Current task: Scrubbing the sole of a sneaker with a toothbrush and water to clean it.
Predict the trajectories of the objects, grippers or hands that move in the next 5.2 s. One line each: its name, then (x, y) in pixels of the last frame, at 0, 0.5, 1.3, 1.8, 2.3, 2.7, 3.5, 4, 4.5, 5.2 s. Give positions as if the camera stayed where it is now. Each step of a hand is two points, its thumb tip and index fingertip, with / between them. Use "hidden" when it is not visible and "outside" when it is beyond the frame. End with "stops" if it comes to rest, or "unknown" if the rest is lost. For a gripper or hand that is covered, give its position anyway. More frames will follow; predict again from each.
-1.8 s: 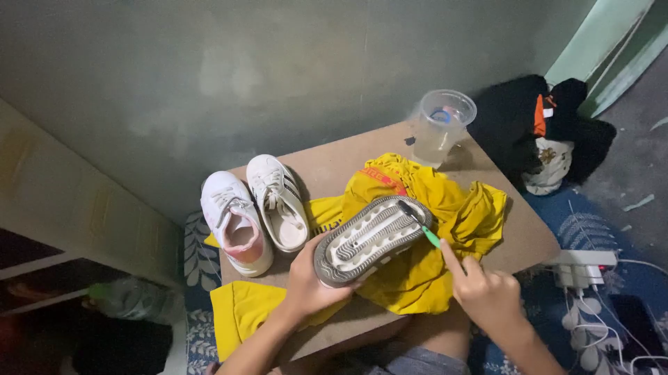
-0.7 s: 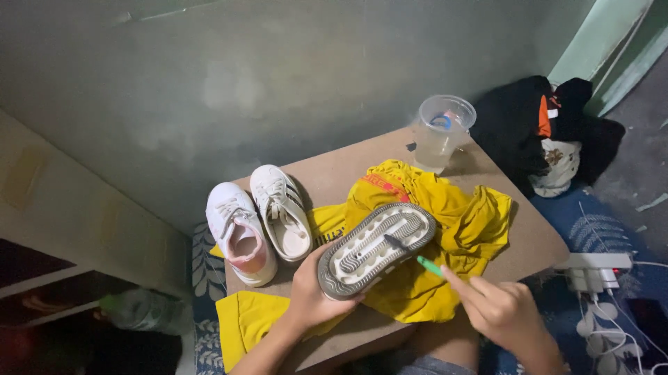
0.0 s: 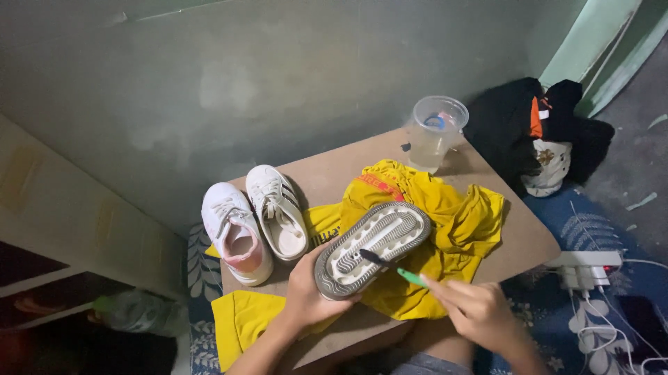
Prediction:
green and black toothbrush: (414, 279) (433, 247) (436, 245) (501, 60) (467, 102) (458, 128) (455, 117) (454, 121) (456, 127) (468, 145)
right hand: (440, 297)/(423, 276) (455, 267)/(443, 245) (458, 268)/(449, 243) (493, 117)/(503, 86) (475, 95)/(475, 91) (462, 108)/(471, 114) (448, 113)/(469, 116) (445, 115)/(462, 125) (463, 117)/(472, 114) (484, 164)/(483, 148)

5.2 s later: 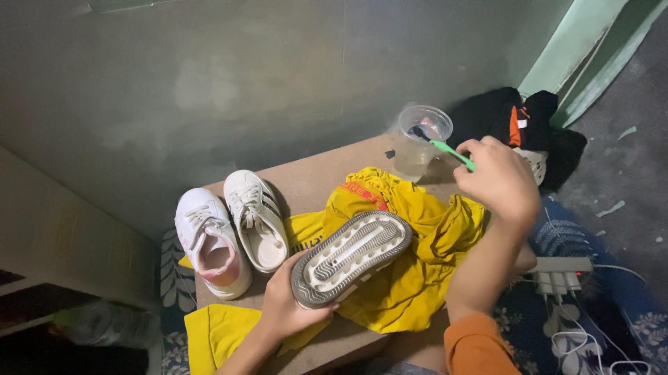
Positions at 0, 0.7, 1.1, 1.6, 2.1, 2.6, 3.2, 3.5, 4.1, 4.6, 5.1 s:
green and black toothbrush: (450, 151) (394, 270) (419, 243) (390, 286) (417, 270) (407, 269) (391, 292) (412, 256) (490, 172) (458, 96) (445, 129)
right hand: (465, 171)/(464, 154) (418, 291)/(405, 264) (429, 260)/(441, 266) (414, 299)/(428, 311) (435, 289)/(449, 300) (423, 283)/(444, 295) (413, 313)/(421, 316) (427, 277)/(436, 291) (499, 201)/(511, 179) (462, 130)/(465, 104) (456, 116)/(452, 118)

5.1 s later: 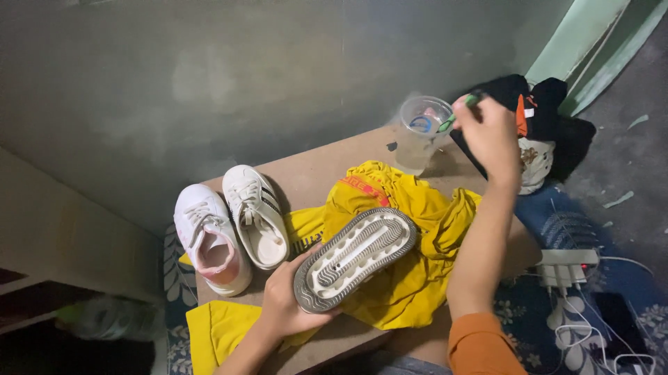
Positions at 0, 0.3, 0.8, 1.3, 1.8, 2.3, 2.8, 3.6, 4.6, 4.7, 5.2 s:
green and black toothbrush: (449, 122) (439, 128) (450, 114) (402, 286) (417, 287) (413, 281) (394, 286) (420, 256) (411, 289) (402, 293) (415, 271)
right hand: (460, 107)/(456, 109) (443, 114)/(452, 123) (462, 109)/(462, 107) (420, 311)/(411, 292) (454, 334)/(430, 296) (431, 306)/(424, 265) (425, 313)/(407, 290) (437, 280)/(429, 269) (437, 318)/(421, 291) (432, 318)/(416, 298) (441, 299)/(428, 277)

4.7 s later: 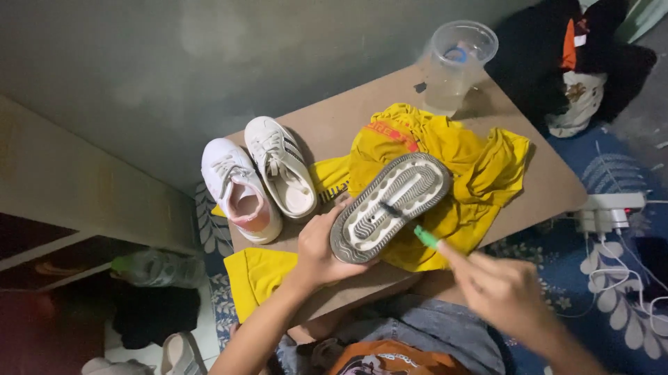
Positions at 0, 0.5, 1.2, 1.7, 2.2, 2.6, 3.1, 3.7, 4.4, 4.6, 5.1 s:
green and black toothbrush: (429, 240) (443, 218) (476, 190) (537, 50) (505, 46) (468, 62) (472, 49) (428, 242) (435, 224) (438, 214) (434, 222)
right hand: (460, 263)/(444, 243) (470, 245)/(457, 223) (505, 212)/(492, 191) (555, 69)/(551, 45) (539, 47)/(535, 36) (489, 45)/(486, 46) (496, 36)/(491, 29) (455, 266)/(449, 242) (457, 249)/(451, 230) (465, 233)/(457, 219) (456, 249)/(448, 228)

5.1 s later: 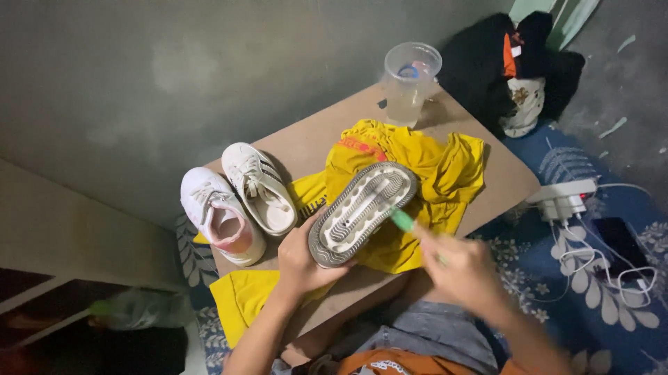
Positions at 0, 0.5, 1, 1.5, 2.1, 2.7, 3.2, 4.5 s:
green and black toothbrush: (405, 223) (414, 223) (394, 245) (398, 232) (407, 220) (419, 207) (417, 231) (488, 208)
right hand: (427, 246)/(417, 227) (439, 244)/(430, 229) (422, 267)/(410, 248) (423, 255)/(411, 231) (429, 244)/(418, 220) (444, 228)/(431, 206) (438, 253)/(427, 232) (506, 235)/(502, 209)

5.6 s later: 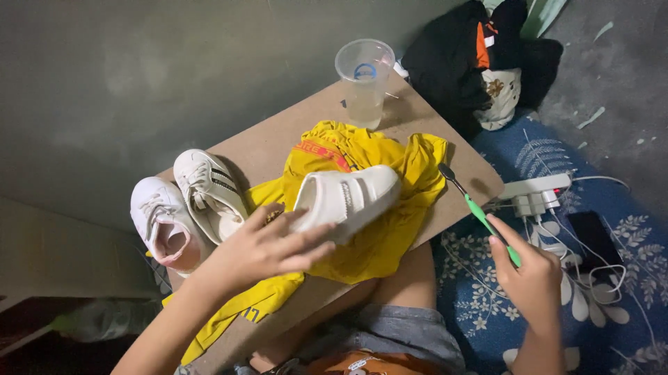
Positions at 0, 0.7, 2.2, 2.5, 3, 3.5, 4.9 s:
white sneaker with gray-rimmed sole: (344, 203) (358, 223) (307, 223) (306, 220) (308, 221) stops
green and black toothbrush: (480, 214) (495, 219) (412, 53) (393, 63) (383, 76) (385, 80) (394, 68)
left hand: (297, 244)/(331, 238) (311, 259)/(338, 269) (300, 277)/(257, 233) (299, 275)/(255, 232) (301, 275)/(256, 232) (302, 278)/(258, 233) (300, 282)/(265, 231)
right hand: (497, 242)/(497, 217) (510, 248)/(510, 222) (433, 51)/(430, 45) (408, 56)/(406, 52) (388, 63)/(395, 66) (378, 63)/(393, 68) (408, 44)/(417, 54)

